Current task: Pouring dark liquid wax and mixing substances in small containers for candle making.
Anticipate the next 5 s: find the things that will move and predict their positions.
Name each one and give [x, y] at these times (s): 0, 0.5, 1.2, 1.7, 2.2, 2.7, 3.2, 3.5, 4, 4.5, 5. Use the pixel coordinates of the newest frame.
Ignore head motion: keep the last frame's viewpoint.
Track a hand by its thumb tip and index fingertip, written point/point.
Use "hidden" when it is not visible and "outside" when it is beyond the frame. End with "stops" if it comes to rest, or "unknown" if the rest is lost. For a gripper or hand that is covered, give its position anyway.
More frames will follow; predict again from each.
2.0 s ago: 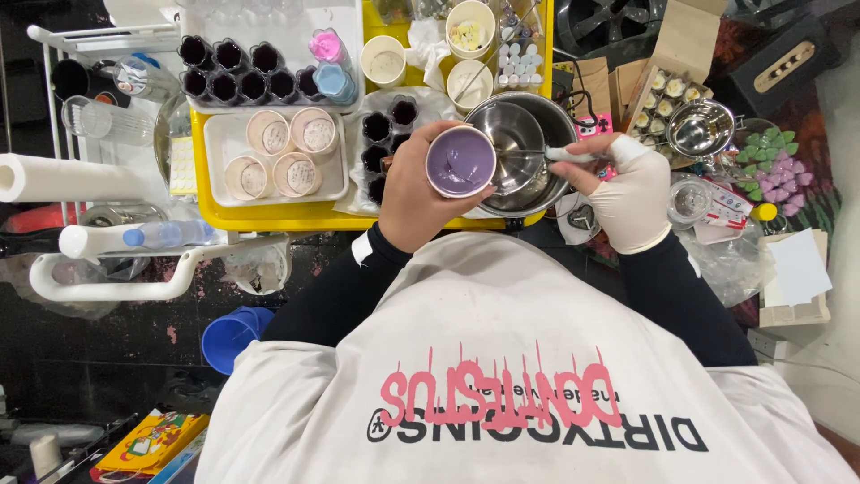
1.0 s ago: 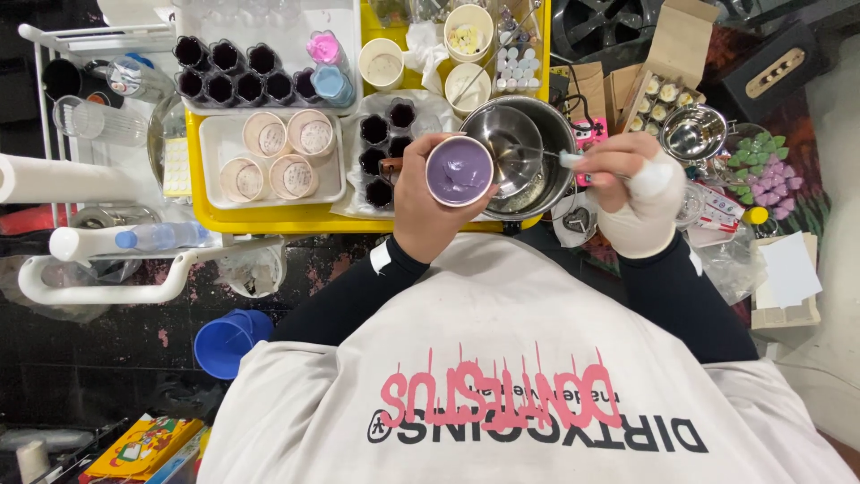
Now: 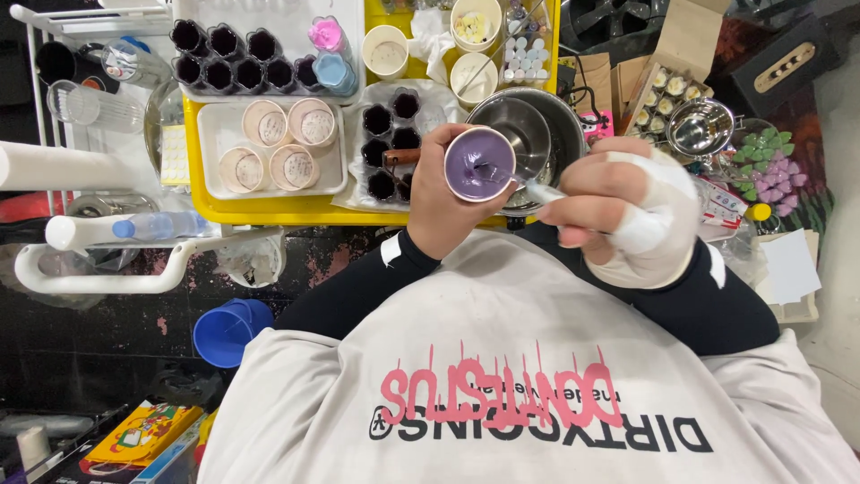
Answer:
thin metal spatula with white handle: [537, 191] [528, 203] [555, 189] [555, 187] [547, 179] [534, 183] [551, 195] [545, 187] [546, 191] [547, 192] [551, 202]
left hand: [516, 186]/[466, 128] [520, 192]/[468, 131] [518, 186]/[467, 128] [522, 187]/[470, 130] [522, 188]/[473, 131] [524, 191]/[475, 131] [524, 199]/[480, 137] stops
right hand: [537, 229]/[543, 212] [531, 248]/[541, 226] [574, 234]/[570, 213] [569, 239]/[566, 214] [550, 222]/[557, 202] [534, 229]/[541, 204] [607, 247]/[578, 213] [609, 239]/[579, 213] [597, 230]/[578, 213] [618, 226]/[592, 215] [630, 232]/[599, 219]

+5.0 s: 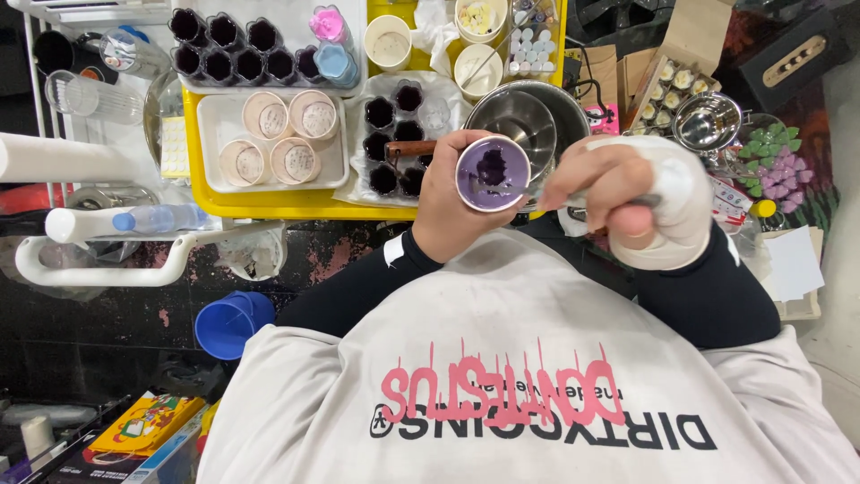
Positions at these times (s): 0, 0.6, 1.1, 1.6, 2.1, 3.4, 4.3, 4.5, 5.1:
thin metal spatula with white handle: [556, 199] [562, 204] [560, 198] [575, 187] [574, 191] [566, 193] [603, 157] [587, 193] [546, 207]
right hand: [637, 231]/[604, 217] [641, 223]/[611, 212] [593, 202]/[582, 199] [650, 168]/[625, 168] [624, 182]/[609, 187] [605, 190]/[587, 182] [694, 164]/[663, 144] [649, 237]/[623, 201] [558, 225]/[557, 208]

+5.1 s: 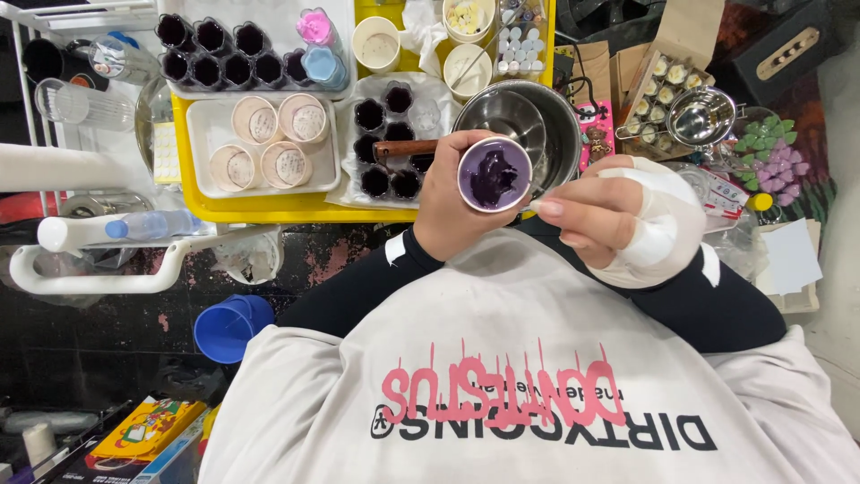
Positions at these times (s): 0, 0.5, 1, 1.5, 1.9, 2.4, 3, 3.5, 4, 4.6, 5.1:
white paper cup with purple wax: [494, 175] [490, 167] [480, 147] [490, 150] [500, 152] [506, 157] [506, 143] [511, 138] [516, 131] [510, 138] [509, 132]
thin metal spatula with white handle: [540, 206] [575, 171] [573, 151] [576, 146] stops
left hand: [528, 195]/[484, 135] [523, 192]/[480, 129] [501, 172]/[475, 115] [495, 194]/[493, 122] [490, 186]/[499, 114] [494, 184]/[515, 129] [510, 178]/[506, 114] [528, 163]/[507, 111] [530, 136]/[512, 106] [523, 121]/[518, 114] [511, 131]/[521, 122]
right hand: [552, 224]/[550, 206] [618, 210]/[604, 183] [617, 156]/[601, 134] [620, 144]/[604, 122] [622, 139]/[605, 121] [632, 136]/[615, 119] [640, 140]/[621, 121] [634, 137]/[618, 123] [629, 135]/[612, 120] stops

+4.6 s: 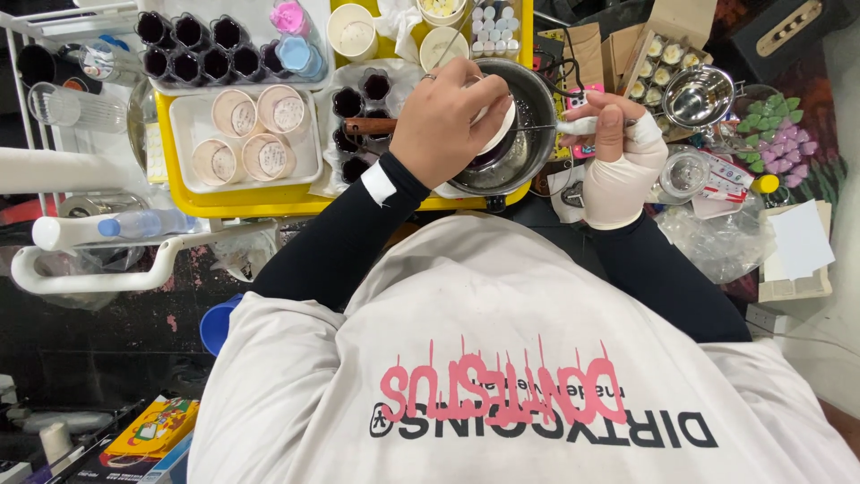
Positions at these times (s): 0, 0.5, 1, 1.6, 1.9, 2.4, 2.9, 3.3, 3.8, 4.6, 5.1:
white paper cup with purple wax: [493, 122] [492, 116] [475, 109] [473, 110] [467, 111] [465, 111] [465, 111] [466, 115] [473, 118] stops
thin metal spatula with white handle: [564, 128] [565, 130] [564, 153] [558, 168] [564, 155] [537, 174] [535, 163] [539, 146] [528, 160] [520, 155] [524, 147]
left hand: [505, 104]/[500, 97] [494, 115]/[503, 105] [470, 63]/[475, 71] [465, 62]/[475, 74] [454, 58]/[471, 81] [445, 58]/[462, 81] [443, 57]/[461, 78] [450, 60]/[467, 84] [460, 65]/[469, 86] [458, 64]/[461, 82] [463, 73]/[468, 80]
right hand: [608, 112]/[592, 99] [610, 114]/[594, 102] [606, 186]/[594, 168] [578, 217]/[577, 197] [605, 200]/[597, 180] [537, 204]/[539, 211] [554, 207]/[551, 193] [578, 181]/[568, 166] [533, 191]/[546, 199] [517, 205]/[526, 199] [529, 169]/[531, 168]

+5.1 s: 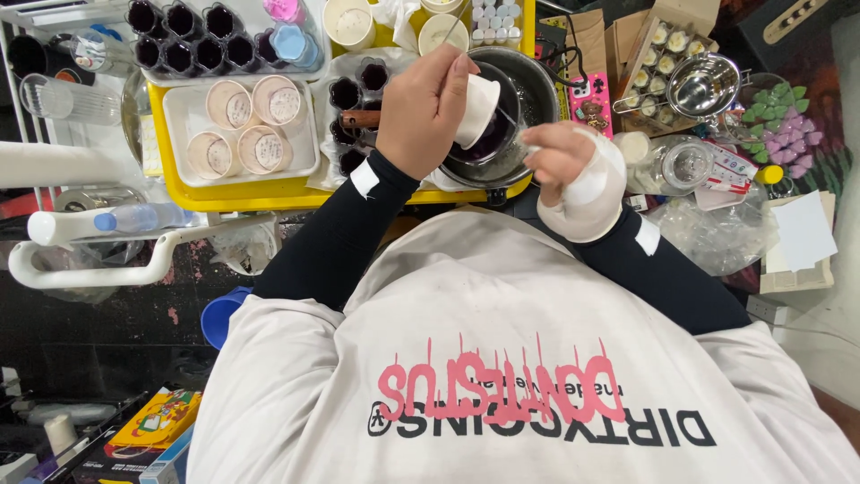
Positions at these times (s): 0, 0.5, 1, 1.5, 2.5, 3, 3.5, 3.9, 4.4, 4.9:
white paper cup with purple wax: [474, 110] [480, 109] [484, 110] [483, 105] [459, 93] [465, 97] [469, 103] [472, 104] [475, 108] [479, 116]
thin metal spatula with white handle: [525, 138] [558, 101] [561, 96] [562, 99] [583, 113] [567, 131] [518, 166] [494, 185] [488, 193] [496, 189]
left hand: [463, 62]/[468, 70] [470, 66]/[475, 68] [479, 74]/[480, 73] [480, 80]/[479, 71] [449, 50]/[460, 57] [448, 39]/[467, 66] [466, 42]/[471, 69] [468, 44]/[471, 66] [477, 52]/[468, 71] [483, 62]/[471, 71]
right hand: [530, 161]/[533, 160] [613, 99]/[591, 97] [630, 70]/[601, 80] [628, 71]/[599, 83] [656, 130]/[632, 121] [625, 167]/[607, 148] [542, 221]/[543, 210] [508, 232]/[517, 231] [508, 237]/[513, 233] [513, 230]/[518, 229]

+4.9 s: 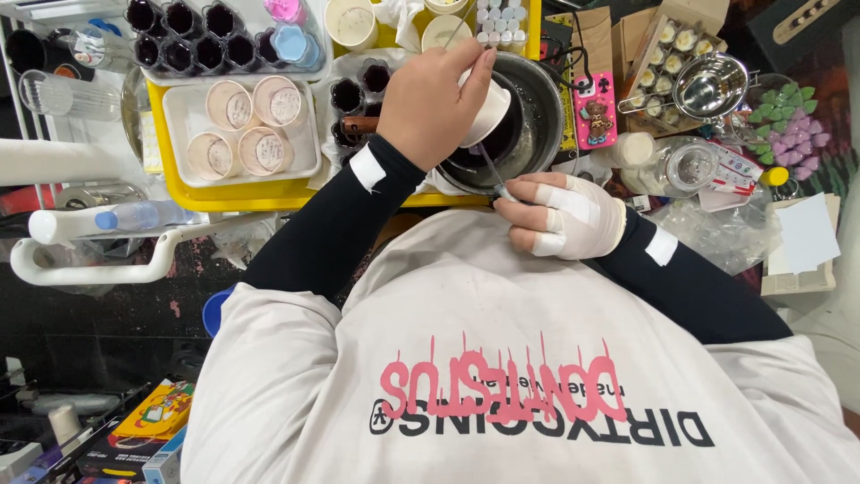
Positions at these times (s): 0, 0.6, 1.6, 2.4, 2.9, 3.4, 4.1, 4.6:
white paper cup with purple wax: [485, 113] [483, 119] [472, 112] [473, 113] [466, 116] [474, 108] [482, 104] [483, 103]
thin metal spatula with white handle: [501, 187] [551, 150] [532, 120] [531, 124] [517, 136] [525, 129] [524, 138] [531, 130]
left hand: [491, 58]/[478, 67] [480, 87]/[479, 76] [472, 81]/[468, 73] [476, 82]/[474, 73] [472, 85]/[469, 73] [490, 138]/[472, 72] [488, 138]/[479, 74] [490, 126]/[475, 65]
right hand: [517, 228]/[523, 227] [583, 172]/[574, 171] [563, 97]/[555, 98] [555, 102]/[546, 111] [541, 119]/[533, 121] [555, 119]/[550, 120] [555, 133]/[549, 131] [549, 123]/[556, 113]

